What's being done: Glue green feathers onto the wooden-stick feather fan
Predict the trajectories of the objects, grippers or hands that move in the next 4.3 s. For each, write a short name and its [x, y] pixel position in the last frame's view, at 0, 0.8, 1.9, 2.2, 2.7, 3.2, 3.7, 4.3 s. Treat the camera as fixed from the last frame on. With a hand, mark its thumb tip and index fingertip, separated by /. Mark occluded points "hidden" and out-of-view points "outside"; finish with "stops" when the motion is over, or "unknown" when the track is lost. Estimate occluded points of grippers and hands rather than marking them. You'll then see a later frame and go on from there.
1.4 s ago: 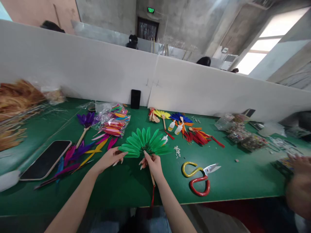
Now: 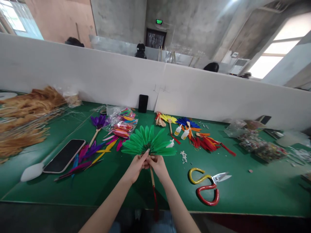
green feather fan with wooden handle: [148, 146] [144, 150] [145, 153] stops
left hand: [149, 152]/[149, 160] [146, 153]/[147, 159] [149, 158]/[150, 162] stops
right hand: [144, 158]/[144, 161] [178, 150]/[173, 147] [160, 139]/[163, 145] [160, 137]/[159, 140] [159, 140]/[158, 139] [161, 141]/[155, 137] [163, 144]/[158, 136] [158, 143]/[157, 137]

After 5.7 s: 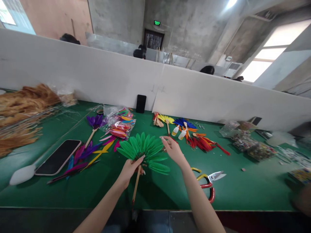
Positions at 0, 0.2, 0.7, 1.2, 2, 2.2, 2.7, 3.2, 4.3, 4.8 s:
right hand: [162, 139]/[159, 140] [161, 148]/[161, 156] [160, 151]/[163, 141] [159, 150]/[164, 137] [159, 151]/[164, 137] [161, 149]/[165, 138] [161, 165]/[160, 165] [161, 157]/[162, 164] [169, 150]/[164, 153] [162, 157]/[163, 166]

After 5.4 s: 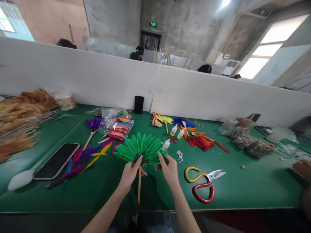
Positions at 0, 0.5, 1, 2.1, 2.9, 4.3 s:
left hand: [143, 157]/[144, 172] [143, 159]/[145, 167] [145, 160]/[147, 167] [144, 159]/[146, 165] [143, 156]/[144, 160] [142, 156]/[142, 163]
right hand: [159, 154]/[161, 164] [159, 153]/[158, 158] [144, 169]/[141, 163] [141, 168]/[141, 164] [137, 177]/[136, 178] [170, 152]/[164, 153]

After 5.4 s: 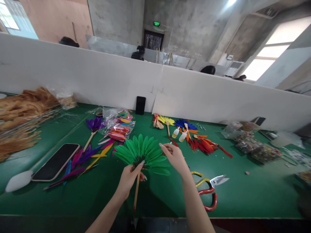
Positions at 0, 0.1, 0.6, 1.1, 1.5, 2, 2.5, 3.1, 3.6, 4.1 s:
right hand: [161, 146]/[160, 149] [160, 145]/[161, 152] [159, 144]/[161, 153] [159, 150]/[168, 160] [163, 154]/[163, 162] [161, 159]/[162, 165] [160, 156]/[164, 163] [163, 159]/[163, 165] [159, 163]/[165, 171] [158, 159]/[161, 170]

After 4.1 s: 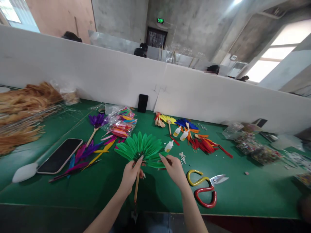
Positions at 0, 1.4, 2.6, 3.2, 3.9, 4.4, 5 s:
green feather fan with wooden handle: [140, 152] [140, 153] [148, 152] [147, 152] [143, 152] stops
left hand: [143, 158]/[143, 166] [143, 158]/[144, 166] [148, 157]/[151, 163] [147, 158]/[149, 164] [145, 157]/[145, 163] [146, 159]/[146, 166] [145, 159]/[143, 166]
right hand: [160, 156]/[163, 166] [163, 161]/[167, 169] [148, 173]/[143, 174] [146, 174]/[142, 176] [165, 164]/[159, 166] [164, 158]/[160, 159] [158, 165]/[151, 165]

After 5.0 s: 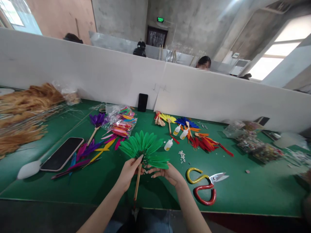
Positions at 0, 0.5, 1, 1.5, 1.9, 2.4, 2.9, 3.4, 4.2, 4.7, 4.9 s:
right hand: [156, 163]/[150, 163] [161, 160]/[155, 163] [167, 163]/[160, 164] [171, 156]/[162, 156] [164, 155]/[159, 155] [163, 153]/[160, 156] [163, 153]/[161, 157] [163, 155]/[161, 159] [173, 160]/[166, 162] [163, 158]/[171, 167] [164, 157]/[169, 167]

